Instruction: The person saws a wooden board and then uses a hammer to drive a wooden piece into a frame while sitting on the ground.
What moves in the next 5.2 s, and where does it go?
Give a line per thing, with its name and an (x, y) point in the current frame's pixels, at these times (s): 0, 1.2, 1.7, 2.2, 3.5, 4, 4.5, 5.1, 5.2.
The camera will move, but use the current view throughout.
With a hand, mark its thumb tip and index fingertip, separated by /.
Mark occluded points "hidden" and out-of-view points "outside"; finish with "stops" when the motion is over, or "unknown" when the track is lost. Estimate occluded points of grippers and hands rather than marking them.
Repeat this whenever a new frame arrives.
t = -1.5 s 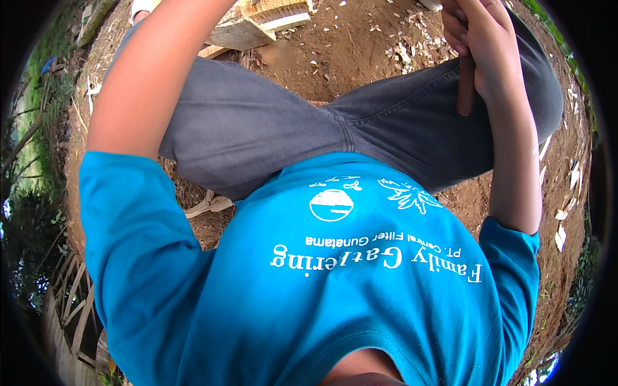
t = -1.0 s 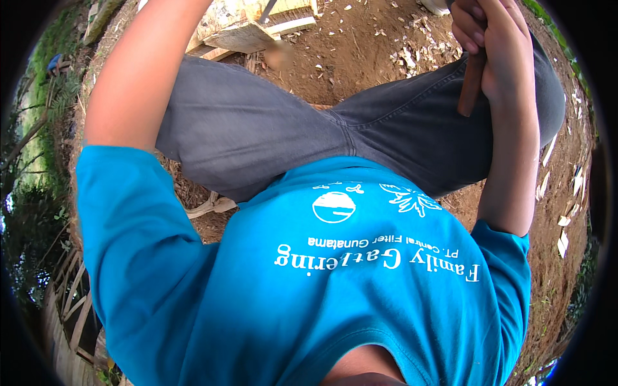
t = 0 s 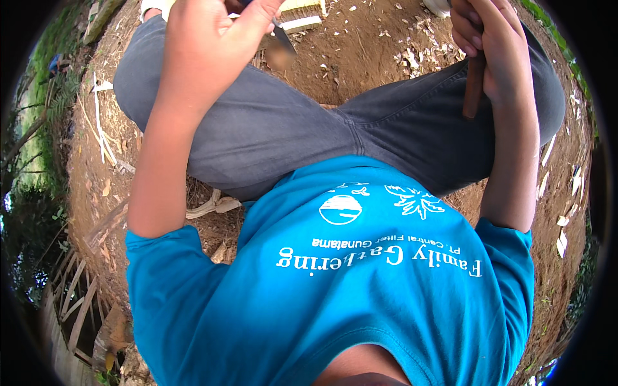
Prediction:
blue-handled chisel: (259, 14) (250, 5) (237, 10) (255, 6) outside outside outside outside outside

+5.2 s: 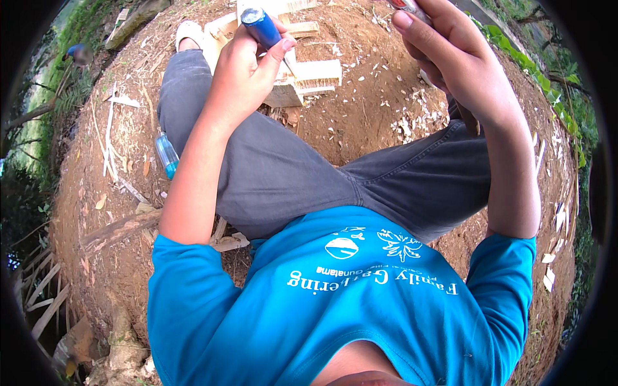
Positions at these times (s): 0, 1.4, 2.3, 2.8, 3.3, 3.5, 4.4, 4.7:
blue-handled chisel: (273, 42) (283, 42) (255, 42) (323, 49) (388, 67) (388, 71) (386, 60) (387, 64)
wooden-handled claw hammer: (413, 14) (424, 24) (466, 98) (469, 91) (494, 45) (493, 46) (508, 58) (443, 109)
left hand: (287, 43)/(280, 34) (292, 44)/(284, 38) (275, 41)/(270, 36) outside (389, 73)/(384, 53) (396, 79)/(384, 62) (394, 63)/(382, 51) (395, 64)/(378, 53)
right hand: (394, 12)/outside (355, 18)/outside (413, 11)/(398, 0) (441, 18)/(422, 8) (482, 28)/(465, 13) (479, 30)/(459, 13) (505, 45)/(481, 20) (453, 110)/(439, 83)

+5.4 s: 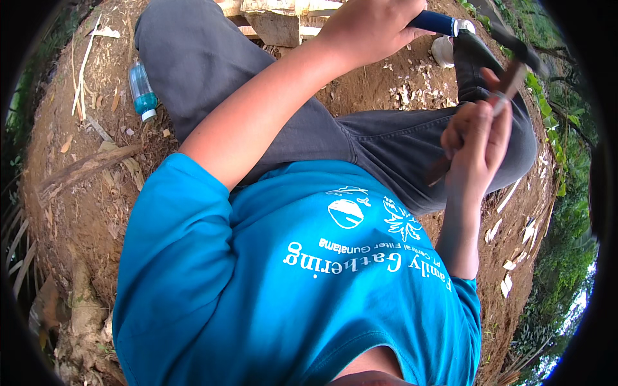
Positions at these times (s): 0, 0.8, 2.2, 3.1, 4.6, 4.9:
blue-handled chisel: (415, 19) (372, 39) (411, 28) (420, 12) (405, 14) (409, 10)
left hand: (424, 26)/(411, 10) (397, 55)/(400, 46) (414, 30)/(413, 16) (425, 17)/(414, 3) (424, 22)/(408, 13) (421, 13)/(408, 1)
right hand: (484, 101)/(478, 73) (489, 113)/(480, 87) (482, 106)/(468, 76) (501, 106)/(489, 74) (501, 98)/(485, 70) (499, 96)/(482, 68)

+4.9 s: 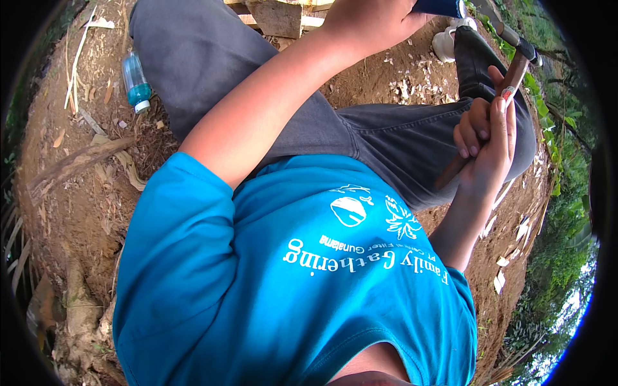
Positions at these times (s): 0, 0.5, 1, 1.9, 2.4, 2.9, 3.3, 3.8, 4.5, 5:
blue-handled chisel: (419, 6) (423, 26) (420, 22) (412, 13) (403, 6) (403, 8) (403, 13) (405, 17) (416, 26) (412, 18)
wooden-handled claw hammer: (504, 98) (499, 100) (493, 101) (517, 122) (504, 113) (510, 122) (470, 100) (484, 107) (486, 118) (497, 124)
left hand: (431, 10)/outside (432, 24)/(423, 17) (421, 20)/(419, 8) (428, 25)/(419, 11) (417, 18)/(407, 8) (423, 19)/(413, 8) (417, 23)/(410, 11) (419, 28)/(411, 19) (426, 33)/(421, 19) (420, 27)/(416, 13)

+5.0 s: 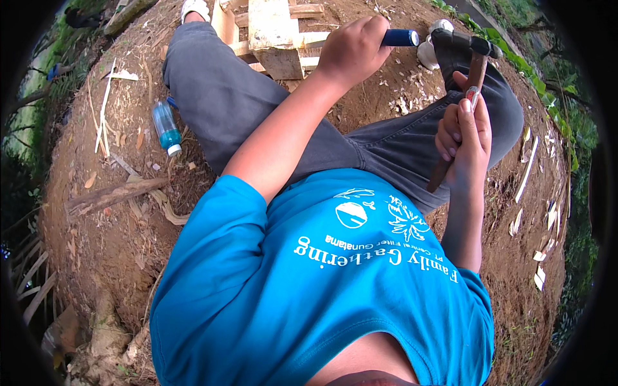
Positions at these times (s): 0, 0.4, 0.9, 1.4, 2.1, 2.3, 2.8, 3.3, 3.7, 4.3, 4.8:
blue-handled chisel: (380, 38) (378, 35) (381, 35) (373, 37) (370, 29) (368, 28) (373, 32) (380, 38) (368, 9) (364, 11) (349, 11)
wooden-handled claw hammer: (469, 98) (463, 98) (454, 98) (477, 101) (463, 96) (500, 103) (474, 97) (477, 101) (459, 95) (465, 87) (482, 55)
left hand: (390, 43)/(382, 32) (389, 40)/(380, 29) (389, 40)/(380, 29) (381, 37)/(373, 28) (379, 27)/(370, 19) (378, 28)/(368, 20) (380, 32)/(372, 22) (385, 38)/(377, 29) (377, 3)/outside (375, 5)/(364, 6) (363, 4)/(352, 5)

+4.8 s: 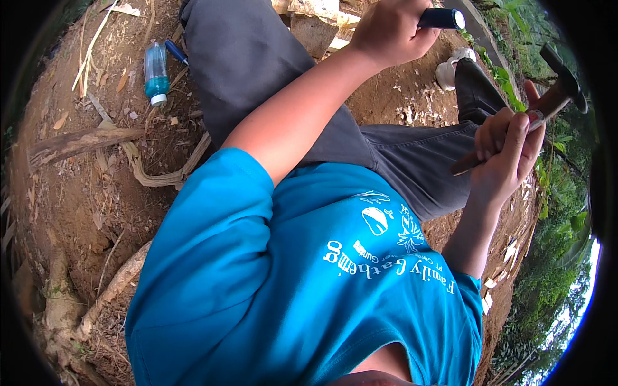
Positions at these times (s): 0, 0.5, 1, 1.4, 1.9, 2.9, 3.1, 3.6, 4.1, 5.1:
blue-handled chisel: (421, 18) (429, 28) (431, 32) (433, 37) (403, 70) outside outside outside outside hidden
wooden-handled claw hammer: (530, 121) (521, 123) (500, 112) (507, 121) (494, 126) (348, 5) (364, 9) (388, 36) (409, 64) (470, 83)
left hand: (438, 19)/(428, 15) (440, 33)/(432, 21) (442, 32)/(433, 21) (442, 43)/(435, 32) (415, 91)/(419, 84) outside outside outside outside outside
right hand: (508, 102)/(502, 72) (500, 103)/(499, 80) (490, 107)/(485, 85) (497, 112)/(491, 89) (491, 120)/(485, 100) (341, 26)/(354, 18) (349, 20)/(360, 15) (343, 19)/(361, 5) (387, 5)/(390, 12) (476, 53)/(466, 47)

